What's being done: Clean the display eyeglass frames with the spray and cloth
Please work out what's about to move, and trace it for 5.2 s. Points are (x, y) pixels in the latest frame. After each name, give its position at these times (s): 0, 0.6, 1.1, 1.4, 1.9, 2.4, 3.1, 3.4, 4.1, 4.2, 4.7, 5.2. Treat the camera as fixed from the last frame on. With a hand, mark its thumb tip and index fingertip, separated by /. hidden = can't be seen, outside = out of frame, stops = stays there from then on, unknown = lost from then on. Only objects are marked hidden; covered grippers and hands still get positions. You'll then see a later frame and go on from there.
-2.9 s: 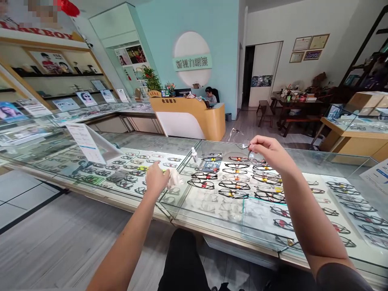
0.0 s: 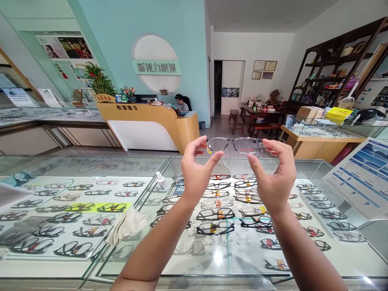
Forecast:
thin clear-rimmed eyeglasses: (233, 145) (229, 145) (227, 147) (227, 147) (226, 144) (225, 141) (227, 146) (228, 146) (231, 151) (231, 151) (232, 152) (235, 157)
left hand: (222, 151)/(207, 137) (222, 151)/(202, 141) (224, 152)/(203, 143) (225, 154)/(204, 143) (221, 150)/(202, 139) (217, 148)/(202, 134) (223, 154)/(200, 140) (223, 154)/(202, 138) (225, 154)/(209, 136) (225, 155)/(210, 136) (226, 154)/(212, 136) (235, 164)/(226, 141)
right hand: (252, 155)/(261, 141) (244, 155)/(253, 142) (242, 154)/(249, 143) (242, 153)/(247, 143) (245, 153)/(250, 141) (246, 157)/(250, 142) (256, 149)/(251, 142) (256, 148)/(253, 142) (256, 152)/(254, 150) (256, 152)/(255, 151) (259, 152)/(255, 150) (242, 157)/(240, 158)

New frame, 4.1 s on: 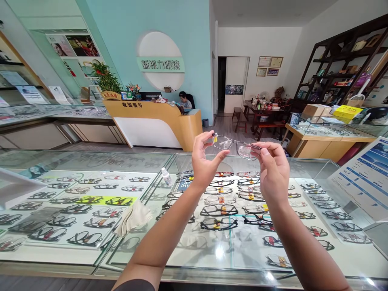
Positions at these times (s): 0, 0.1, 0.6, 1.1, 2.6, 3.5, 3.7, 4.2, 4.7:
thin clear-rimmed eyeglasses: (235, 148) (236, 148) (237, 149) (240, 154) (233, 145) (193, 176) stops
black-rimmed eyeglasses with yellow tag: (186, 175) (186, 175) (186, 175) (186, 175) (186, 175) (186, 175) (186, 175) (189, 200) (192, 194)
left hand: (229, 151)/(214, 133) (230, 152)/(215, 133) (231, 151)/(216, 133) (239, 161)/(231, 138) (237, 154)/(235, 155) (189, 183)/(190, 183) (188, 186)/(189, 185) (187, 184)/(189, 182) (194, 179)/(191, 176)
right hand: (262, 149)/(260, 148) (262, 150)/(260, 149) (265, 150)/(260, 147) (247, 155)/(244, 155) (237, 163)/(232, 153) (244, 182)/(240, 183) (240, 184)/(238, 187) (239, 185)/(238, 191) (239, 185)/(238, 192)

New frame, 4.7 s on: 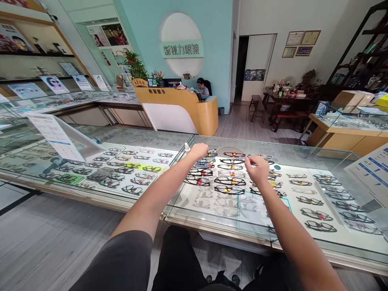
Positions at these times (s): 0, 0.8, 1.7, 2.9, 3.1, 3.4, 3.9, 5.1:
black-rimmed eyeglasses with yellow tag: (210, 153) (236, 149) (234, 148) (238, 152) (239, 152) (242, 151) (223, 139) (238, 147)
left hand: (209, 155)/(206, 152) (235, 153)/(233, 155) (235, 157)/(235, 156) (239, 160)/(237, 160) (239, 162)/(237, 161) (239, 161)/(237, 160) (224, 147)/(223, 148) (211, 143)/(209, 140)
right hand: (247, 158)/(246, 165) (245, 158)/(243, 162) (240, 159)/(239, 162) (242, 157)/(246, 154) (244, 157)/(247, 151) (248, 159)/(250, 148) (248, 156)/(250, 151) (236, 162)/(234, 155)

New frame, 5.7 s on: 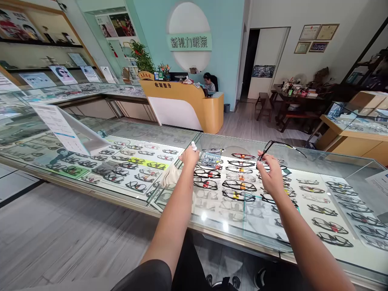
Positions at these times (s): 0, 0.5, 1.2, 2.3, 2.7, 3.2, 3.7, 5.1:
black-rimmed eyeglasses with yellow tag: (268, 150) (265, 149) (247, 158) (257, 156) (256, 156) (260, 155) (259, 155) (267, 154)
small white spray bottle: (194, 149) (225, 150) (235, 161) (242, 162) (240, 161) (192, 139) (190, 147) (191, 147)
beige cleaning cloth: (170, 177) (170, 177) (170, 177) (170, 177) (170, 177) (170, 177) (170, 177) (199, 162)
left hand: (198, 151)/(195, 151) (227, 144)/(228, 151) (237, 154)/(237, 165) (245, 160)/(241, 169) (245, 159)/(241, 166) (195, 142)/(194, 141) (195, 150)/(193, 150) (195, 163)/(200, 160)
right hand: (259, 162)/(256, 155) (259, 161)/(254, 153) (246, 171)/(238, 165) (255, 163)/(248, 155) (255, 163)/(248, 155) (258, 162)/(252, 154) (258, 163)/(252, 155) (264, 160)/(257, 153)

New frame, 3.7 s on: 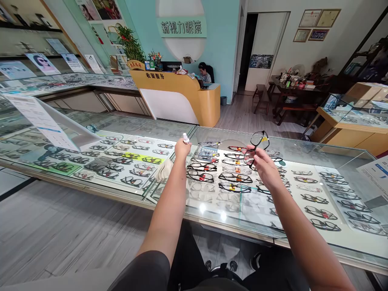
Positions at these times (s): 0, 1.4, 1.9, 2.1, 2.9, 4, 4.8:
black-rimmed eyeglasses with yellow tag: (255, 147) (263, 146) (264, 145) (265, 145) (264, 146) (270, 143) (264, 124)
beige cleaning cloth: (164, 171) (195, 157) (231, 164) (231, 164) (234, 166) (238, 138) (248, 116)
left hand: (190, 144)/(188, 144) (190, 157)/(195, 154) (230, 163)/(230, 163) (231, 163)/(231, 163) (235, 171)/(231, 167) (236, 131)/(233, 136) (243, 106)/(245, 116)
right hand: (254, 155)/(248, 147) (259, 153)/(253, 145) (258, 152)/(252, 145) (259, 152)/(252, 145) (258, 153)/(252, 146) (266, 151)/(260, 146) (265, 125)/(255, 133)

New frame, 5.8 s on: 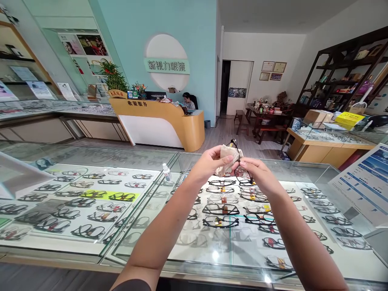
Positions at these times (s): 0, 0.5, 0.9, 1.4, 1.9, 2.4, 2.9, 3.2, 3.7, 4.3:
black-rimmed eyeglasses with yellow tag: (237, 158) (238, 159) (237, 162) (241, 161) (239, 162) (251, 151) (249, 150) (247, 150) stops
beige cleaning cloth: (229, 158) (234, 158) (231, 164) (233, 163) (231, 160) (241, 172) (242, 174) stops
left hand: (235, 157)/(232, 157) (240, 159)/(235, 157) (237, 153)/(231, 158) (237, 161)/(232, 156) (229, 145)/(230, 154) (239, 154)/(239, 165) (245, 158)/(245, 172) (247, 159)/(244, 170) (251, 173)/(247, 171) (242, 158)/(245, 159)
right hand: (239, 162)/(232, 172) (240, 163)/(232, 173) (236, 168)/(231, 179) (242, 162)/(237, 175) (240, 162)/(234, 173) (253, 152)/(243, 155) (251, 152)/(240, 154) (248, 154)/(237, 154) (250, 154)/(241, 156) (245, 158)/(234, 157)

